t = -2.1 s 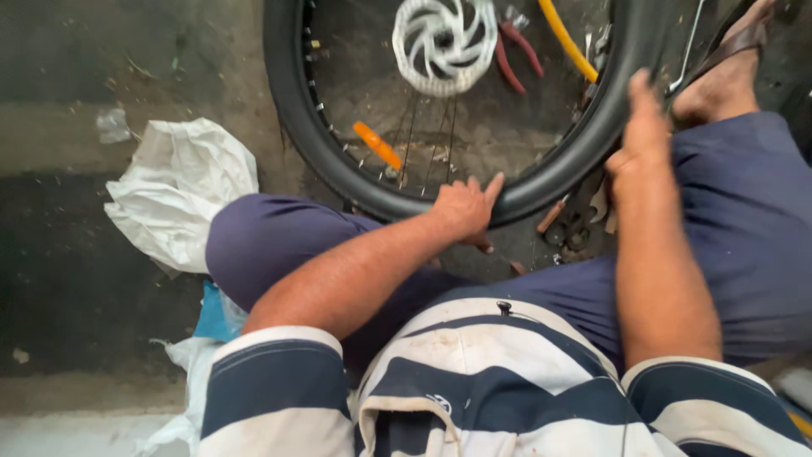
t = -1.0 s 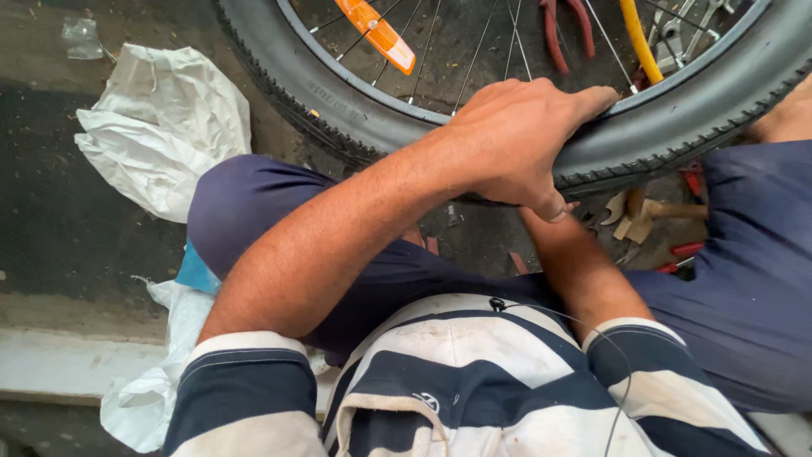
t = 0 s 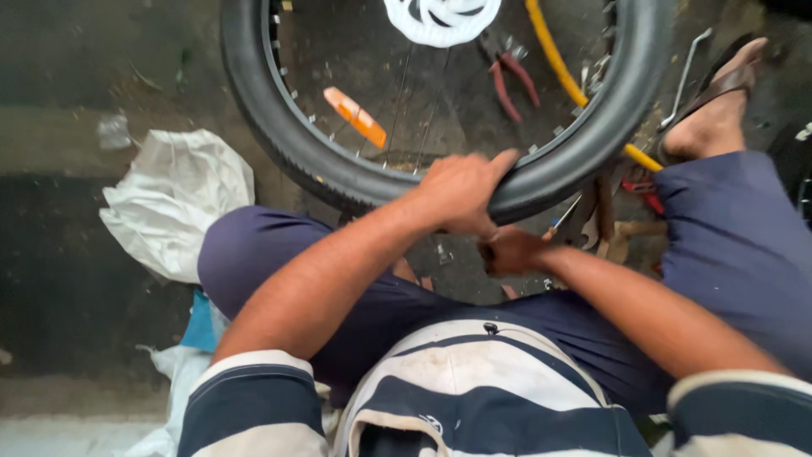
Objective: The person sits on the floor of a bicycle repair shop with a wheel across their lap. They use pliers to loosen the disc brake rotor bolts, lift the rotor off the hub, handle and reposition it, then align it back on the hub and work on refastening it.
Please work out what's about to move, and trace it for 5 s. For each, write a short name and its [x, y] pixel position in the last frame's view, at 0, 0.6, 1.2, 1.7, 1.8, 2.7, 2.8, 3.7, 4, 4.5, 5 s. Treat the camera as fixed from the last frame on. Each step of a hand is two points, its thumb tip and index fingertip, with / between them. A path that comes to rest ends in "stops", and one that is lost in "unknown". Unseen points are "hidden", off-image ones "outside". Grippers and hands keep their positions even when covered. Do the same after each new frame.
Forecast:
black bicycle wheel with silver brake rotor: [444, 57] [446, 97] stops
left hand: [490, 237]/[511, 152] [513, 240]/[501, 220] [426, 84]/[438, 67] outside/[392, 4] outside outside outside/[411, 0] outside/[412, 0] outside [395, 1]/outside [408, 9]/[416, 13]
right hand: [491, 264]/[491, 253] [520, 230]/[520, 224] [486, 164]/[495, 160] [462, 115]/[460, 107] [461, 115]/[456, 107] [452, 113]/[452, 109] [453, 112]/[455, 107] [451, 111]/[456, 107] stops

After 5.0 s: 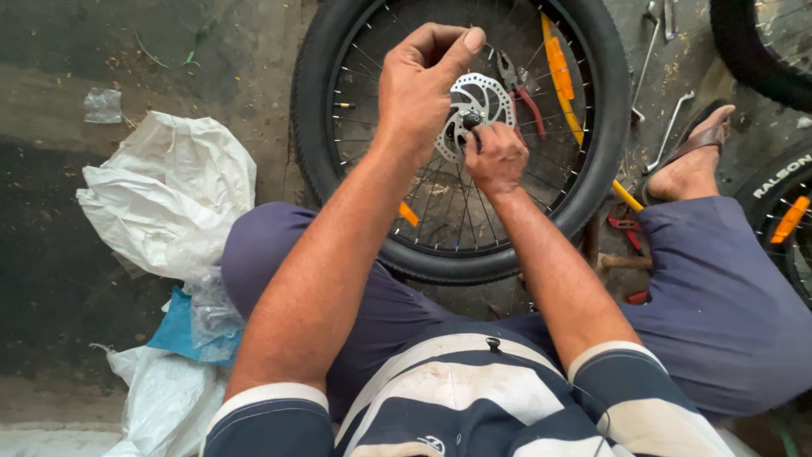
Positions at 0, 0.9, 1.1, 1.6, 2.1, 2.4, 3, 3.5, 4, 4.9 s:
left hand: [475, 38]/[478, 43] [466, 28]/[469, 76] [484, 40]/[482, 87] [497, 31]/[479, 84] [491, 19]/[466, 78] [493, 20]/[467, 79] [492, 22]/[467, 86] [493, 23]/[469, 83] stops
right hand: [465, 133]/[478, 133] [470, 118]/[480, 117] [489, 98]/[490, 79] [493, 93]/[495, 79] [472, 123]/[463, 99] [464, 121]/[461, 108] [472, 126]/[470, 112] [477, 118]/[478, 113] [472, 121]/[464, 114] [466, 117]/[460, 91]

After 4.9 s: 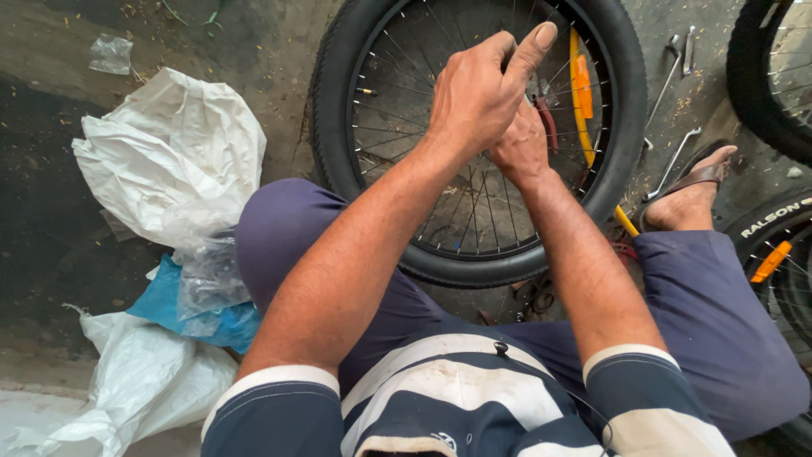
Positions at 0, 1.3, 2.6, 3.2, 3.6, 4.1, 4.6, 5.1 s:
left hand: [546, 34]/[504, 84] [510, 57]/[522, 49] [536, 34]/[513, 76] [523, 15]/[500, 53] [527, 21]/[501, 50] [529, 29]/[504, 51] stops
right hand: [485, 122]/[483, 96] [487, 126]/[485, 107] [526, 81]/[538, 51] [512, 91]/[513, 79] [506, 113]/[496, 107] [509, 112]/[501, 109] [511, 112]/[498, 109] [511, 109]/[504, 110]

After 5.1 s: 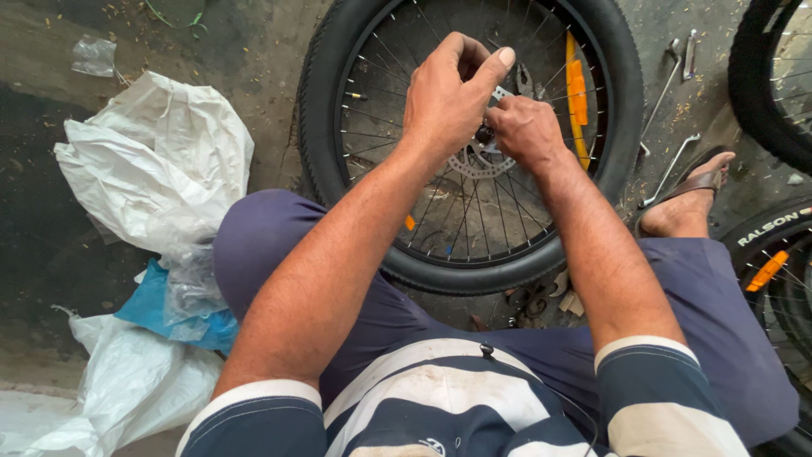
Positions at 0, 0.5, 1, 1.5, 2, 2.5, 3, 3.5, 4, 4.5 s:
small metal hex key: hidden hidden [513, 39] [513, 32] [514, 25] [514, 18] [547, 186] [518, 175] [498, 160] [503, 165]
left hand: [508, 54]/[487, 69] [509, 51]/[487, 68] [509, 53]/[487, 65] [511, 40]/[500, 53] [501, 42]/[495, 52] [490, 62]/[482, 39] [517, 148]/[520, 135] [504, 158]/[469, 102] [507, 150]/[487, 108] [513, 148]/[507, 136]
right hand: [500, 120]/[494, 121] [498, 121]/[486, 115] [503, 125]/[496, 118] [500, 59]/[501, 55] [480, 20]/[487, 18] [505, 31]/[502, 28] [553, 144]/[548, 134] [520, 161]/[522, 155] [522, 157]/[515, 149] [502, 158]/[511, 152]

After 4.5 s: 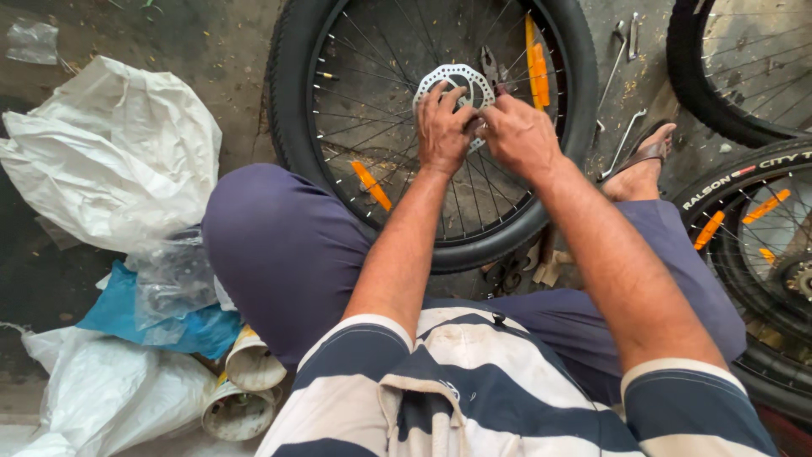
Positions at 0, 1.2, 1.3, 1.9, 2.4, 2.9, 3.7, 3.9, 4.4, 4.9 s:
small metal hex key: [480, 121] [483, 109] [478, 115] [475, 117] [473, 116] [470, 126] [462, 112] [465, 109] [472, 105] [406, 17]
left hand: [483, 116]/[477, 105] [481, 119]/[475, 108] [480, 120]/[475, 108] [475, 118]/[473, 102] [474, 116]/[473, 96] [475, 118]/[470, 81] [464, 112]/[457, 63] [466, 114]/[456, 62] [475, 114]/[458, 61] [475, 118]/[462, 68]
right hand: [474, 124]/[482, 118] [475, 114]/[491, 107] [485, 122]/[497, 115] [483, 135]/[488, 122] [471, 98]/[493, 99] [473, 111]/[491, 122] [451, 106]/[477, 112] [458, 116]/[480, 115] [470, 112]/[488, 97] [476, 94]/[487, 84]

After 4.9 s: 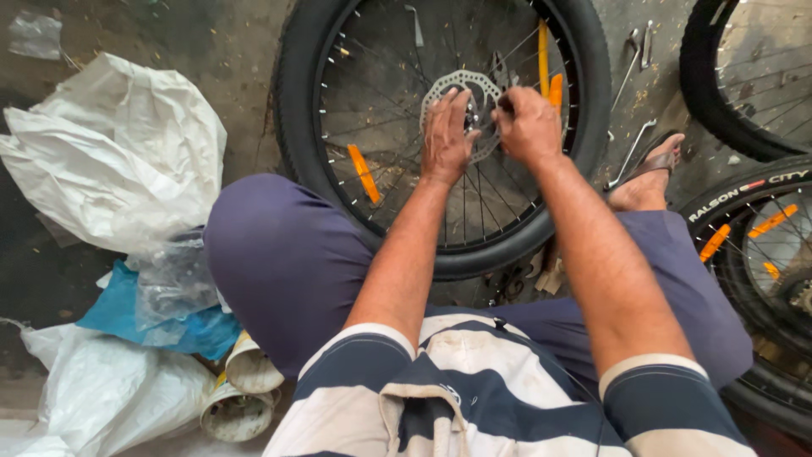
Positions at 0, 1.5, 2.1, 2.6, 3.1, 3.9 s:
black bicycle wheel with silver brake rotor: [444, 113] [457, 106] [458, 103] [458, 102] [464, 104] [451, 121]
small metal hex key: [416, 24] hidden hidden hidden outside [493, 126]
left hand: [483, 128]/[472, 78] outside [421, 10]/[417, 9] [416, 4]/[414, 5] outside [466, 116]/[459, 72]
right hand: [485, 105]/[497, 95] [472, 247]/[475, 221] [474, 249]/[478, 223] [474, 248]/[479, 225] [494, 216]/[500, 195] [504, 119]/[507, 110]

